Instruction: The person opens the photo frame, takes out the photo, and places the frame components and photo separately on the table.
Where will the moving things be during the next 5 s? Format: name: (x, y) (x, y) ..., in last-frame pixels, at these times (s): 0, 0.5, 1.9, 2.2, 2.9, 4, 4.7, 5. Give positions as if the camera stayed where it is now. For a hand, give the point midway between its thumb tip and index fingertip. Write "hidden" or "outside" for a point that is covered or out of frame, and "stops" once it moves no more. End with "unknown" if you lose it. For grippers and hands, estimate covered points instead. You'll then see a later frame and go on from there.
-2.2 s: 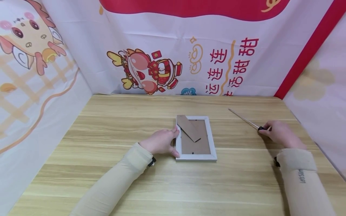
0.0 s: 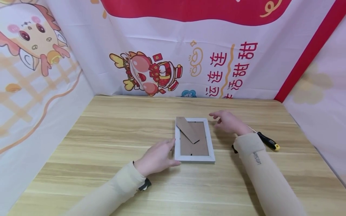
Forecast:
white photo frame: (194, 140) (194, 140) (188, 142) (180, 141) (184, 141) (196, 138) stops
right hand: (209, 120) (204, 122) (212, 135) (208, 138) (204, 148) (219, 147) (254, 130) (260, 133)

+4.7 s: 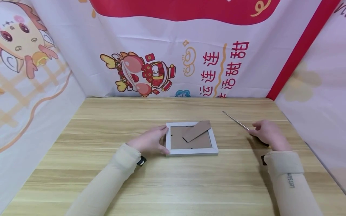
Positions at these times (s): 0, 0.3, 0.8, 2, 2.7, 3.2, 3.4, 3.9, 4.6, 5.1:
screwdriver with black and yellow handle: (248, 130) (249, 130) (249, 131) (212, 130) (205, 134) (204, 134) (204, 134) (203, 131) (193, 121) (187, 119)
right hand: (247, 128) (253, 131) (252, 136) (218, 132) (209, 135) (209, 135) (209, 135) (207, 132) (197, 121) (192, 120)

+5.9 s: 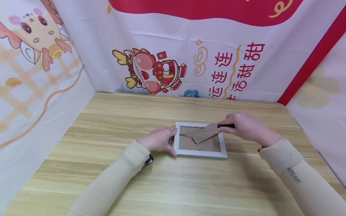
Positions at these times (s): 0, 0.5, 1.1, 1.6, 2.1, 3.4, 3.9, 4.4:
screwdriver with black and yellow handle: (213, 128) (209, 125) (200, 120) (193, 119) (191, 119) (194, 119) (192, 118) (191, 118)
right hand: (215, 130) (211, 126) (203, 121) (195, 119) (191, 116) (196, 118) (194, 117) (193, 116)

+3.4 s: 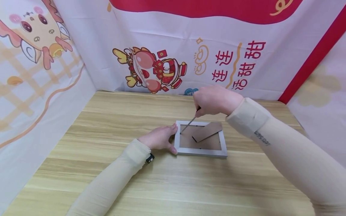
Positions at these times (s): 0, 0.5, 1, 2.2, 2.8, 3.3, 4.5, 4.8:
screwdriver with black and yellow handle: (195, 118) (192, 117) (192, 117) (189, 116) (189, 116) (201, 118) (213, 132) (213, 134)
right hand: (196, 117) (194, 115) (193, 115) (189, 114) (190, 114) (203, 120) (217, 133) (217, 135)

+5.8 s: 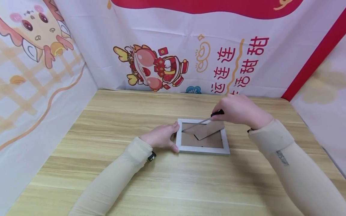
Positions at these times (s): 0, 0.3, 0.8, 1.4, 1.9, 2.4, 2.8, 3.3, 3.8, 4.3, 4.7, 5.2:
screwdriver with black and yellow handle: (209, 118) (205, 118) (196, 118) (192, 119) (192, 119) (230, 105) (261, 117) (264, 125) (265, 127) (269, 129) stops
right hand: (210, 120) (205, 120) (197, 118) (191, 116) (192, 115) (234, 108) (264, 122) (269, 129) (268, 131) (258, 123) (226, 129) (218, 129)

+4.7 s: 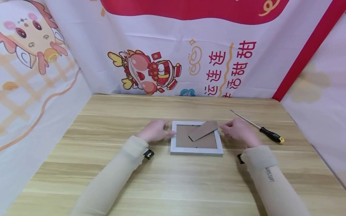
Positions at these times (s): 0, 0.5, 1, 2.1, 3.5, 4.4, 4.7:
white photo frame: (196, 137) (196, 135) (196, 121) (188, 113) (189, 132) (188, 121) (189, 124)
left hand: (171, 133) (176, 130) (170, 108) (166, 108) (170, 122) (170, 115) (172, 120)
right hand: (219, 129) (211, 129) (210, 115) (208, 120) (203, 119) (207, 113) (208, 118)

